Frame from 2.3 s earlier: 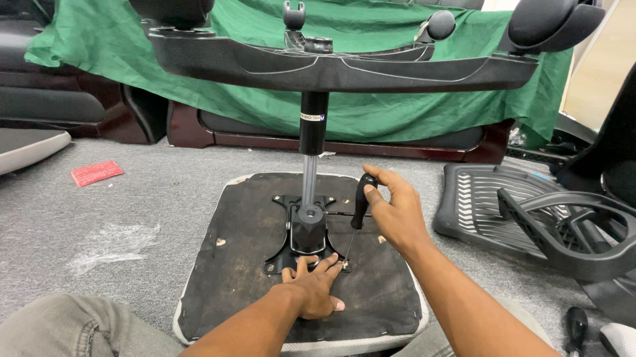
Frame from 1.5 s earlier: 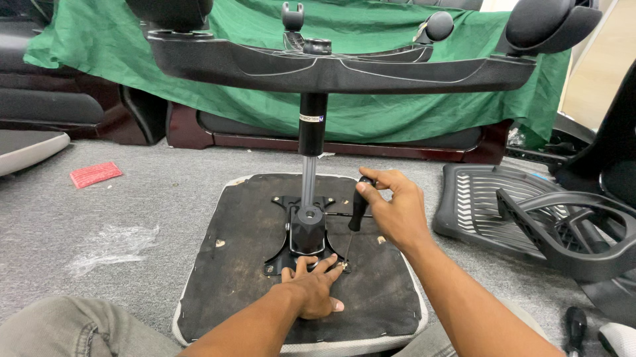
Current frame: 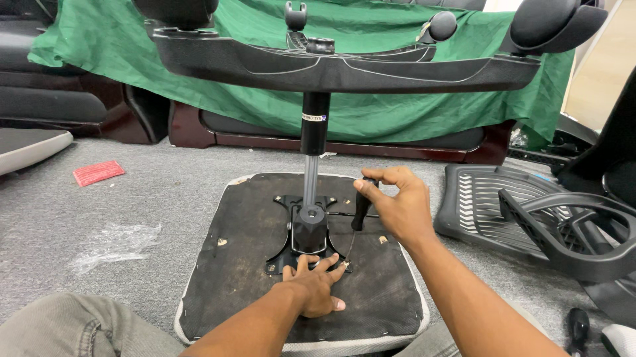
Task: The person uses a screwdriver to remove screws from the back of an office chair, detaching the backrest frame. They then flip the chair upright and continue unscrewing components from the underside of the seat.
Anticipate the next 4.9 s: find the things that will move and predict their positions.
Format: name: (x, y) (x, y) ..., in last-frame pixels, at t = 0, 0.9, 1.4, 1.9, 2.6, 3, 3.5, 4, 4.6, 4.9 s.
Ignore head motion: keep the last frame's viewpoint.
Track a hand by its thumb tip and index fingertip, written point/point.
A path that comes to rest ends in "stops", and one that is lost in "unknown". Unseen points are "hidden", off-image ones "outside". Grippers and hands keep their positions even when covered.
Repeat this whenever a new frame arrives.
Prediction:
black-handled screwdriver: (358, 219) (356, 218) (358, 216) (357, 218) (360, 218) (360, 217) (360, 217) (361, 217) (367, 219) (374, 218)
right hand: (362, 186)/(367, 171) (359, 186)/(365, 173) (369, 183)/(366, 163) (359, 187)/(368, 173) (366, 184)/(366, 169) (372, 180)/(369, 163) (364, 189)/(369, 170) (369, 181)/(370, 166) (366, 188)/(371, 169) (381, 190)/(385, 168)

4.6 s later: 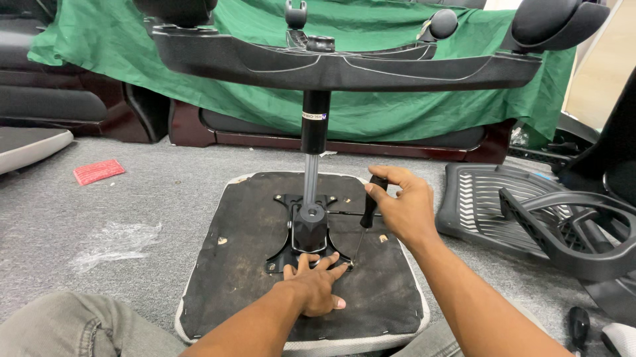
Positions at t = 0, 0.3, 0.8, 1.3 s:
black-handled screwdriver: (368, 217) (374, 217) (373, 221) (366, 252)
right hand: (367, 187)/(371, 168) (381, 188)/(386, 166) (383, 221)/(398, 211) (380, 278)/(398, 269)

